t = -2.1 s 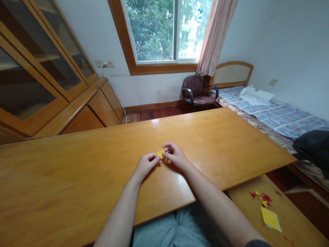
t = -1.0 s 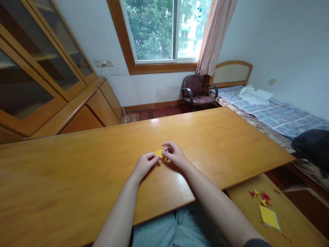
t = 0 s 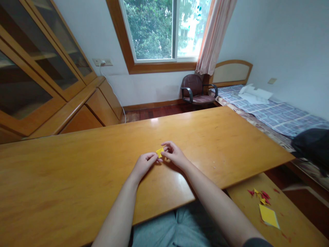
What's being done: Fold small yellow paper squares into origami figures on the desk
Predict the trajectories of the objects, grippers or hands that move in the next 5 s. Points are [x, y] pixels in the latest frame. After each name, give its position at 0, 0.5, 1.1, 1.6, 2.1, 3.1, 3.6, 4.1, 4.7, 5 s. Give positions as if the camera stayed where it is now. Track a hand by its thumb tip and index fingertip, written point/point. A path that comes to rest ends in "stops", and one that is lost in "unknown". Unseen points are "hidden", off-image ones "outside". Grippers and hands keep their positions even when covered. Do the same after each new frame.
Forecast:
left hand: [159, 156]/[161, 161] [161, 156]/[159, 162] [158, 157]/[158, 161] [155, 153]/[156, 157] [153, 152]/[151, 151] [156, 155]/[154, 153] [157, 155]/[155, 152] [153, 155]/[154, 156] [157, 155]/[157, 155] [158, 156]/[157, 158]

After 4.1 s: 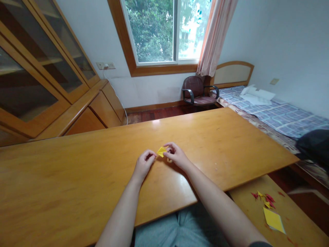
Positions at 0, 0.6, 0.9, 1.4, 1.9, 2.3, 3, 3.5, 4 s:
small folded yellow paper: [161, 152] [161, 153] [161, 154] [161, 155] [160, 155] [159, 157] [158, 159] stops
right hand: [163, 154]/[164, 148] [163, 155]/[163, 149] [162, 156]/[162, 151] [163, 155]/[164, 150] [162, 156]/[162, 150] [161, 156]/[161, 156] [161, 158]/[161, 159] stops

